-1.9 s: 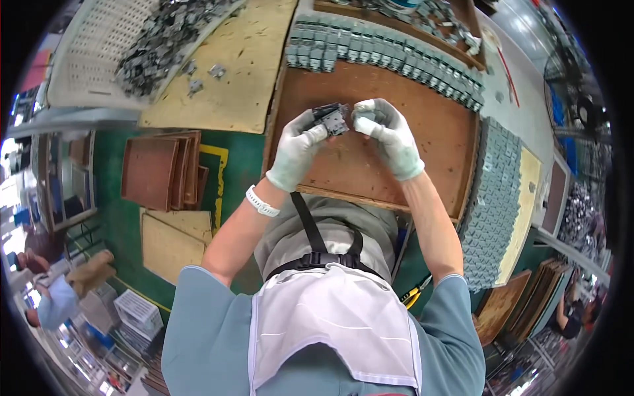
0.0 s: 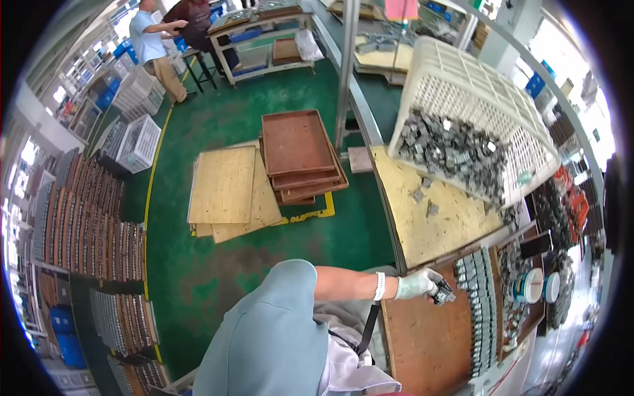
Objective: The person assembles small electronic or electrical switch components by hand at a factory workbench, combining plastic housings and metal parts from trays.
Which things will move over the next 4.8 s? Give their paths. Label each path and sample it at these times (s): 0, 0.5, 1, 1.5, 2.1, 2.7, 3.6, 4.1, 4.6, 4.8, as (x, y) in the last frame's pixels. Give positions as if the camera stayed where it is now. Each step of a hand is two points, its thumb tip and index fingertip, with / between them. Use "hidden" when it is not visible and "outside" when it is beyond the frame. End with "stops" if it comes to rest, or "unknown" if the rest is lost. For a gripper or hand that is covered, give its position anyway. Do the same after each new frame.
grey plastic switch housing: hidden (454, 331) (455, 322) (441, 324) (451, 324) (473, 302) (472, 290) stops
square metal switch plate: (443, 295) (440, 315) (447, 314) (437, 318) (448, 320) (472, 301) (472, 290) stops
square metal switch plate: (432, 209) (432, 209) (432, 209) (432, 209) (432, 209) (432, 209) (431, 227) (430, 236) (459, 273) (444, 303)
grey plastic switch housing: hidden hidden hidden hidden hidden hidden hidden hidden outside (461, 356)
bunch of dark flat parts: (445, 286) (441, 305) (439, 301) (431, 308) (443, 314) (438, 282) (432, 213) (433, 228) (463, 270) (452, 297)
left hand: (436, 294)/(447, 293) (434, 309)/(444, 310) (433, 306)/(439, 307) (423, 308)/(427, 312) (438, 315)/(443, 315) (430, 288)/(440, 286) (429, 208)/(437, 215) (430, 233)/(436, 228) (447, 273)/(458, 270) (446, 299)/(453, 302)
right hand: (474, 392)/(476, 392) (447, 323)/(451, 314) (441, 324)/(446, 316) (423, 326)/(426, 331) (439, 327)/(447, 318) (455, 301)/(474, 298) outside outside outside/(468, 395) (457, 354)/(462, 349)

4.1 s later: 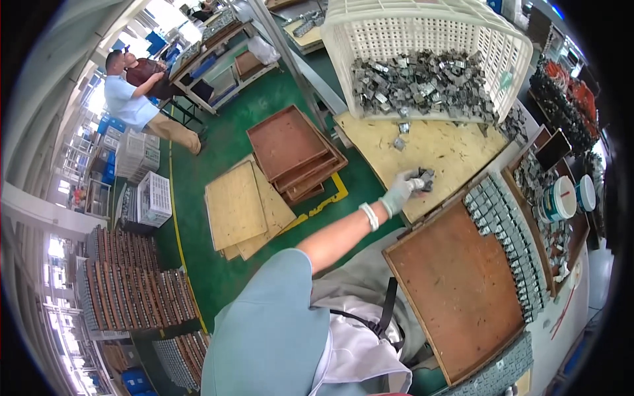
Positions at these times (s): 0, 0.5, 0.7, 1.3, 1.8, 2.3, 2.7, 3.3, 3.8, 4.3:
square metal switch plate: (425, 183) (464, 213) (459, 252) (458, 268) (451, 275) (470, 255) (494, 242) (498, 238) stops
square metal switch plate: (398, 144) (398, 144) (398, 144) (398, 144) (398, 144) (398, 144) (398, 144) (415, 158) (428, 172) (447, 208)
grey plastic switch housing: hidden (528, 360) (505, 304) (470, 273) (462, 282) (473, 259) (493, 242) (498, 238) stops
bunch of dark flat parts: (425, 173) (469, 208) (467, 242) (459, 254) (455, 263) (467, 241) (462, 212) (409, 155) (430, 163) (454, 198)
left hand: (423, 180)/(429, 172) (451, 218)/(463, 210) (461, 247)/(470, 248) (453, 260)/(461, 260) (446, 265)/(453, 268) (458, 246)/(468, 244) (451, 219)/(462, 216) (406, 157)/(411, 152) (434, 180)/(435, 164) (450, 213)/(459, 205)
right hand: (511, 383)/(511, 383) (524, 347)/(528, 341) (499, 303)/(504, 295) (467, 279)/(472, 270) (448, 287)/(458, 276) (459, 259)/(475, 253) (488, 240)/(507, 228) outside/(516, 389) (504, 393)/(505, 393) (531, 330)/(535, 327)

